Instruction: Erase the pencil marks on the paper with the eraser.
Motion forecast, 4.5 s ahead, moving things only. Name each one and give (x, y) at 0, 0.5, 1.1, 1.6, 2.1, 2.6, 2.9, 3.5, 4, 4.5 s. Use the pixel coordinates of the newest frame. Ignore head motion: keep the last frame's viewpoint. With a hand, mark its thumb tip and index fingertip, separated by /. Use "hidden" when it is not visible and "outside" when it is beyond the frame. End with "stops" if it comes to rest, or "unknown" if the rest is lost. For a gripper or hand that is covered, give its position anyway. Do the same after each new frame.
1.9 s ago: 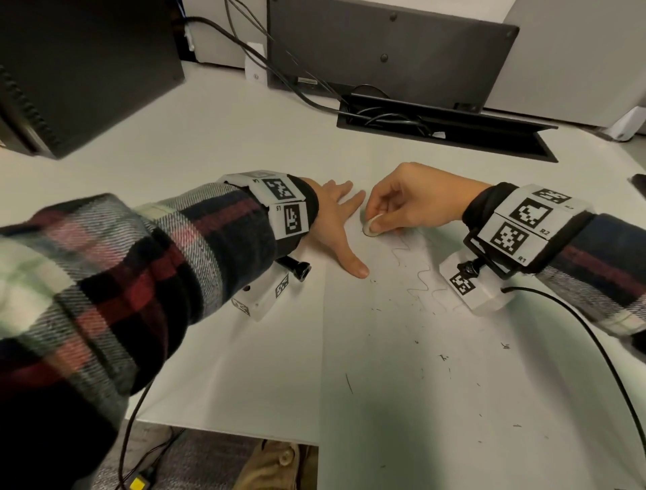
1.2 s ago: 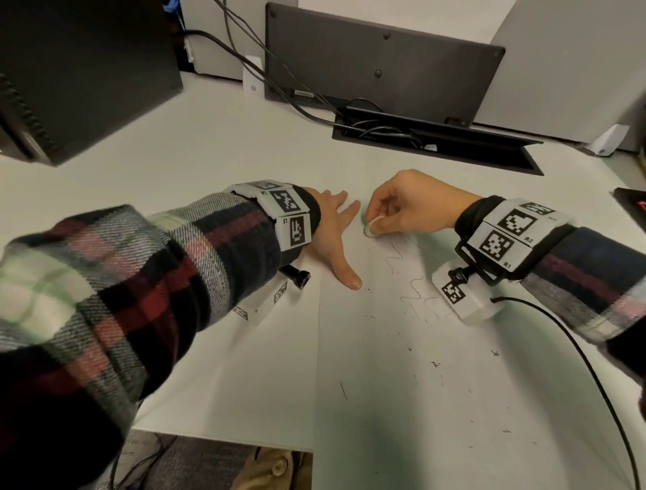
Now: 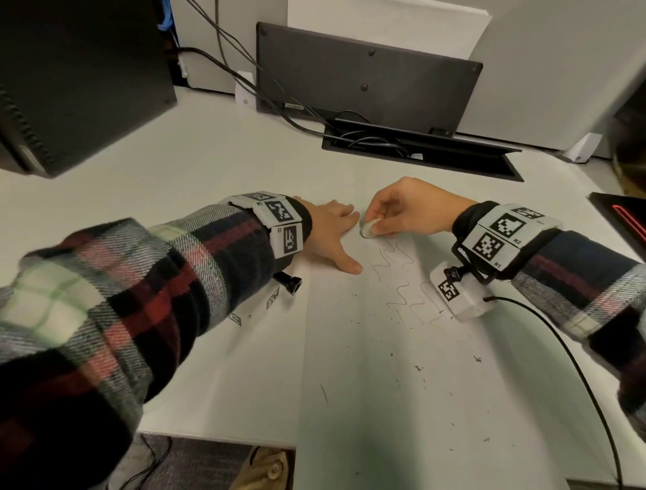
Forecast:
small white eraser: (368, 229) (365, 238) (371, 208) (356, 234) (361, 250) (349, 237) (348, 257) (362, 279) (383, 256) (376, 248)
white paper sheet with pencil scribbles: (400, 346) (401, 347) (399, 346) (389, 350) (391, 348) (388, 345) (389, 347) (390, 345) (389, 337) (388, 337)
left hand: (362, 270)/(356, 209) (362, 274)/(356, 210) (359, 273)/(355, 212) (338, 279)/(346, 207) (340, 278)/(346, 207) (342, 280)/(349, 208) (338, 287)/(350, 212) (337, 287)/(345, 208) (344, 275)/(365, 217) (369, 289)/(366, 215)
right hand: (367, 232)/(364, 225) (364, 240)/(359, 236) (366, 210)/(368, 205) (354, 239)/(354, 233) (360, 253)/(356, 245) (347, 240)/(347, 233) (346, 258)/(344, 251) (360, 281)/(353, 277) (383, 258)/(379, 254) (375, 253)/(371, 246)

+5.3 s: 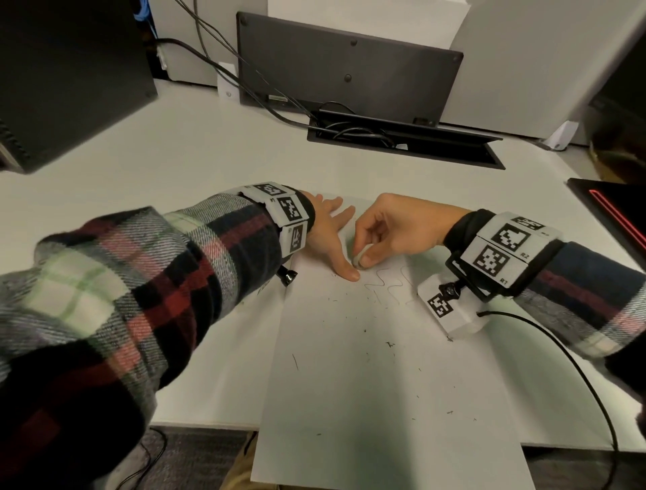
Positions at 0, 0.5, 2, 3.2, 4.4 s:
small white eraser: (359, 260) (362, 240) (363, 231) (372, 245) (364, 248)
left hand: (356, 278)/(352, 207) (356, 277)/(350, 206) (345, 277)/(351, 202) (366, 269)/(360, 202) (361, 272)/(352, 199)
right hand: (356, 266)/(354, 261) (358, 246)/(360, 243) (362, 236)/(359, 234) (371, 249)/(368, 246) (361, 251)/(360, 248)

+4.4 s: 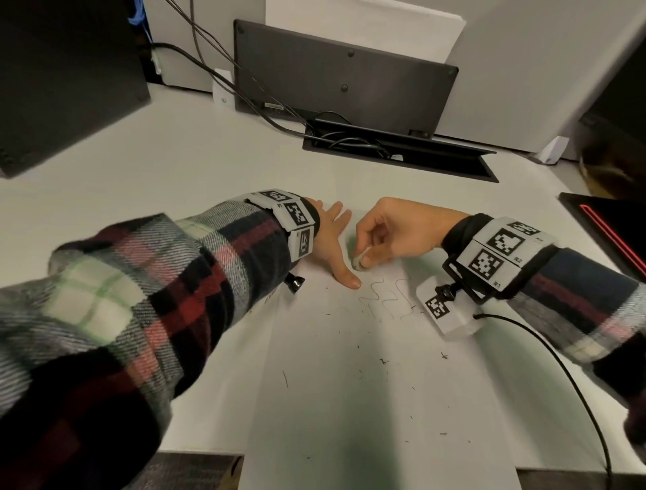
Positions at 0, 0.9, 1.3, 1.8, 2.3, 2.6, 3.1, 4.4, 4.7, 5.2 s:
small white eraser: (359, 262) (363, 247) (360, 228) (369, 253) (367, 240) (376, 252) (374, 244) (374, 231) (375, 233) (378, 250)
left hand: (356, 285)/(348, 210) (358, 274)/(353, 210) (357, 274)/(353, 209) (357, 274)/(352, 209) (357, 274)/(354, 209) (357, 275)/(354, 208) (358, 275)/(354, 209) (367, 275)/(357, 207) stops
right hand: (356, 265)/(356, 262) (362, 251)/(361, 247) (358, 233)/(359, 229) (368, 256)/(365, 253) (365, 244)/(360, 242) (376, 257)/(371, 255) (372, 249)/(368, 244) (372, 235)/(365, 232) (371, 237)/(367, 233) (376, 251)/(368, 247)

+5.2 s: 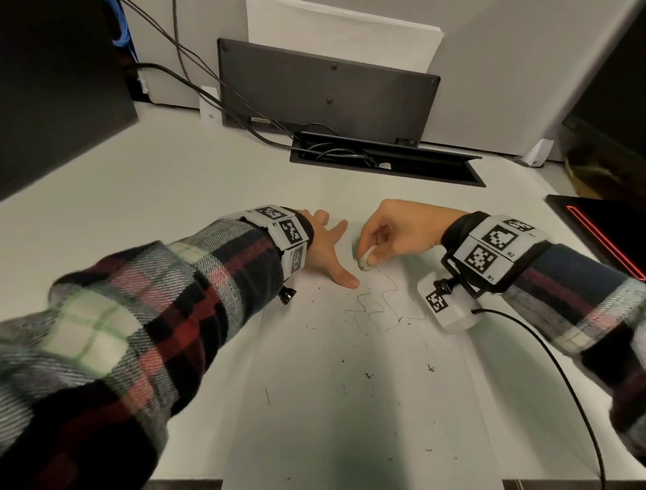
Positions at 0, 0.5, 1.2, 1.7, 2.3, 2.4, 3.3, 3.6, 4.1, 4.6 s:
small white eraser: (365, 261) (355, 230) (356, 237) (354, 258) (361, 250) (363, 244) (360, 255) (376, 235) (372, 241) (371, 252)
white paper sheet with pencil scribbles: (358, 354) (356, 356) (355, 366) stops
left hand: (355, 286)/(343, 219) (348, 267)/(344, 214) (353, 276)/(351, 222) (356, 280)/(351, 225) (356, 279)/(349, 222) (357, 279)/(350, 222) (348, 287)/(346, 221) (351, 283)/(347, 221) (370, 278)/(363, 225) (368, 278)/(363, 224)
right hand: (363, 261)/(356, 258) (352, 233)/(351, 228) (354, 239)/(355, 232) (354, 262)/(352, 256) (356, 255)/(355, 249) (358, 247)/(359, 242) (357, 257)/(354, 252) (374, 242)/(372, 236) (371, 247)/(371, 240) (369, 252)/(367, 248)

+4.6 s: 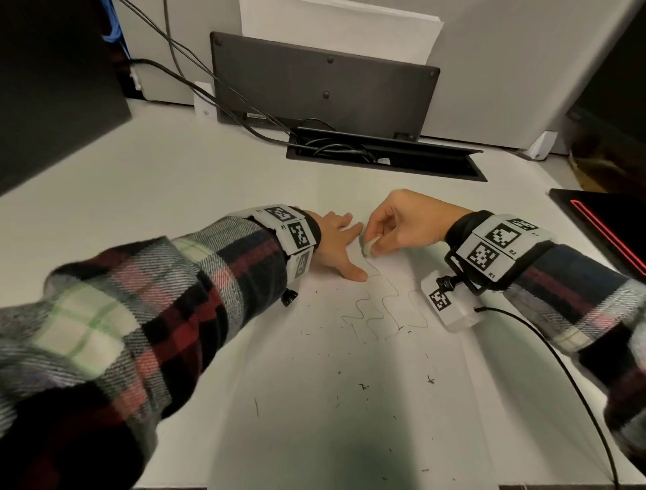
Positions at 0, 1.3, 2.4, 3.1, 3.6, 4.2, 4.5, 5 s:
small white eraser: (368, 250) (366, 232) (368, 254) (377, 266) (373, 236) (371, 254) (378, 232) (366, 260)
left hand: (366, 277)/(360, 221) (362, 288)/(352, 218) (363, 290)/(361, 223) (362, 290)/(360, 222) (364, 289)/(361, 222) (368, 289)/(357, 222) (361, 286)/(356, 219) (358, 295)/(353, 219)
right hand: (367, 250)/(364, 246) (364, 235)/(366, 228) (367, 257)/(360, 253) (373, 267)/(368, 262) (371, 241)/(370, 235) (367, 256)/(366, 251) (376, 233)/(375, 229) (366, 261)/(362, 257)

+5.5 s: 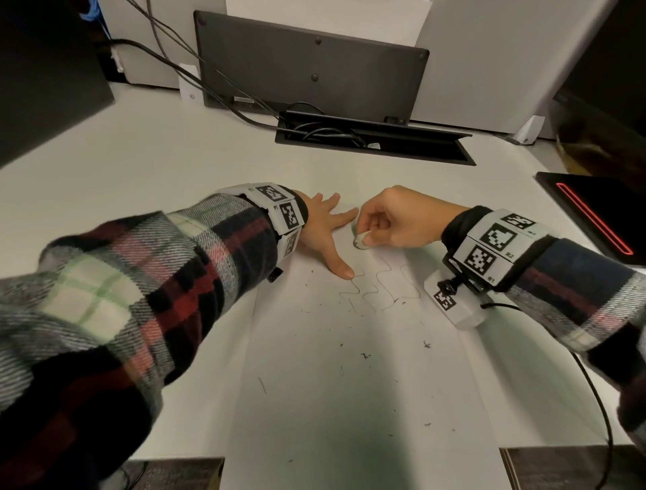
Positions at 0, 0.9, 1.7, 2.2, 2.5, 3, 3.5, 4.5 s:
small white eraser: (361, 240) (365, 226) (367, 242) (359, 249) (361, 254) (369, 258) (364, 263) (367, 247)
white paper sheet with pencil scribbles: (357, 337) (358, 337) (359, 334) (357, 333) (358, 334) (356, 327) stops
right hand: (357, 240)/(357, 238) (362, 229)/(362, 224) (364, 247)/(362, 241) (355, 253)/(351, 248) (359, 256)/(355, 251) (368, 259)/(362, 251) (362, 268)/(350, 263) (365, 252)/(356, 243)

